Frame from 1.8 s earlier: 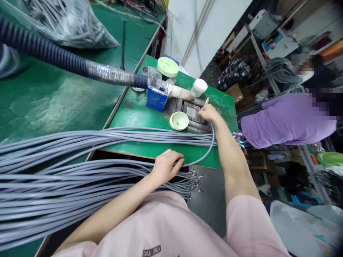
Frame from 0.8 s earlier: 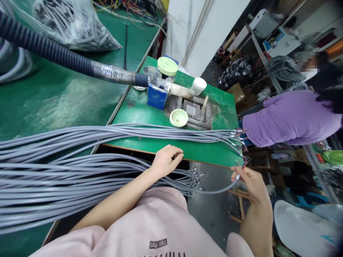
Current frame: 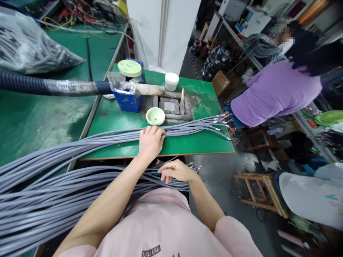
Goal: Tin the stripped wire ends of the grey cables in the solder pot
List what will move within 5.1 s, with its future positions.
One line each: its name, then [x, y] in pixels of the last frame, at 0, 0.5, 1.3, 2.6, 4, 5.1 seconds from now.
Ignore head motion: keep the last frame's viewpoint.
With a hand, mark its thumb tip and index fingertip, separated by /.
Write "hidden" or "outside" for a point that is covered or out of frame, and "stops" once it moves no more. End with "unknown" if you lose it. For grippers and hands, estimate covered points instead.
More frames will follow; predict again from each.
grey cable with stripped ends: hidden [184, 143] [174, 164] [171, 172] [176, 155] [186, 147]
left hand: [164, 135]/[164, 134] [173, 150]/[173, 149] [169, 152]/[170, 154] [158, 165]/[163, 163] [171, 154]/[170, 156] [160, 149]/[162, 150]
right hand: [161, 173]/[158, 175] [219, 127]/[211, 126] [179, 172]/[170, 167] [172, 174]/[168, 181] [174, 156]/[170, 153] [157, 115]/[159, 118]

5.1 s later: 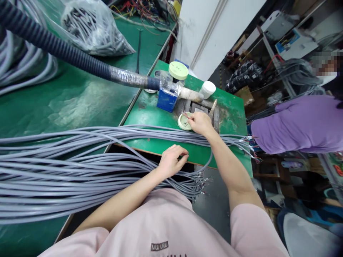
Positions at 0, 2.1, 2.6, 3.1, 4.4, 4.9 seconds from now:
grey cable with stripped ends: [210, 160] hidden hidden [197, 175] [202, 184] [198, 189]
left hand: [187, 155]/[188, 157] [190, 159]/[190, 157] [196, 158]/[198, 150] [196, 162]/[194, 158] [200, 167]/[198, 167] [199, 170]/[197, 170]

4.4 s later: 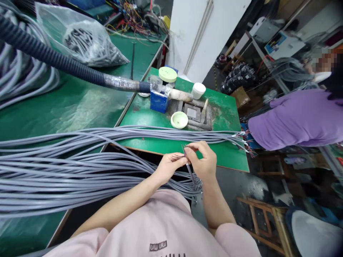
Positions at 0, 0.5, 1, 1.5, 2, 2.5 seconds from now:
grey cable with stripped ends: [191, 175] [188, 180] [182, 187] [184, 189] [186, 183] [182, 179]
left hand: [189, 159]/[189, 160] [188, 162]/[188, 163] [183, 166]/[188, 166] [189, 172]/[189, 170] [188, 165]/[187, 168] [182, 157]/[181, 160]
right hand: [188, 149]/[187, 151] [195, 144]/[195, 147] [193, 149]/[191, 146] [184, 150]/[187, 157] [182, 155]/[181, 153] [185, 149]/[186, 153]

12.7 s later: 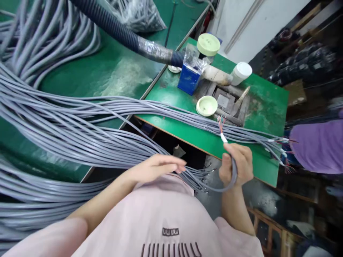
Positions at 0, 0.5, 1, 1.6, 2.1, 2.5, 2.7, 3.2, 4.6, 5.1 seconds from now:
grey cable with stripped ends: [232, 183] [213, 175] [207, 175] [205, 172] [203, 171] [204, 165] [205, 164] [210, 155] [206, 160] [232, 160]
left hand: [178, 168]/[185, 166] [211, 156]/[212, 159] [208, 159]/[205, 167] [206, 160]/[208, 156] [205, 151]/[200, 151] [203, 148]/[198, 148] [203, 148]/[198, 148] [201, 148]/[198, 148] [207, 153]/[204, 152] [199, 146]/[202, 146]
right hand: [224, 153]/[226, 143] [215, 171]/[217, 163] [204, 163]/[199, 169] [206, 168]/[199, 174] [203, 167]/[198, 175] [194, 163]/[202, 149] [194, 156]/[204, 147] [203, 150]/[202, 147] [213, 143]/[208, 146] [238, 114]/[239, 122]

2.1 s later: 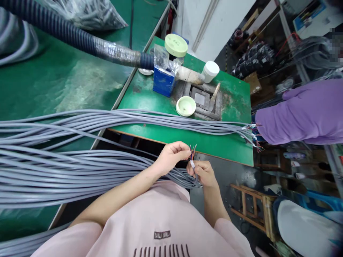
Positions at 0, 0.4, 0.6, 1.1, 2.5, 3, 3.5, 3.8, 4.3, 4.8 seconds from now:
grey cable with stripped ends: [195, 172] [195, 166] [195, 165] [198, 155] [195, 161] [218, 154] [214, 146] [214, 145] [222, 144] [224, 151]
left hand: [193, 153]/[188, 154] [190, 149]/[186, 151] [190, 150]/[186, 151] [189, 149]/[186, 151] [194, 153]/[192, 153] [187, 148]/[189, 147] stops
right hand: [194, 167]/[190, 176] [185, 166]/[189, 150] [184, 159]/[191, 148] [191, 151]/[189, 148] [199, 143]/[195, 146] [215, 111]/[217, 118] [207, 99]/[209, 101] [205, 99]/[206, 100] [213, 97]/[219, 105] [217, 117]/[222, 130]

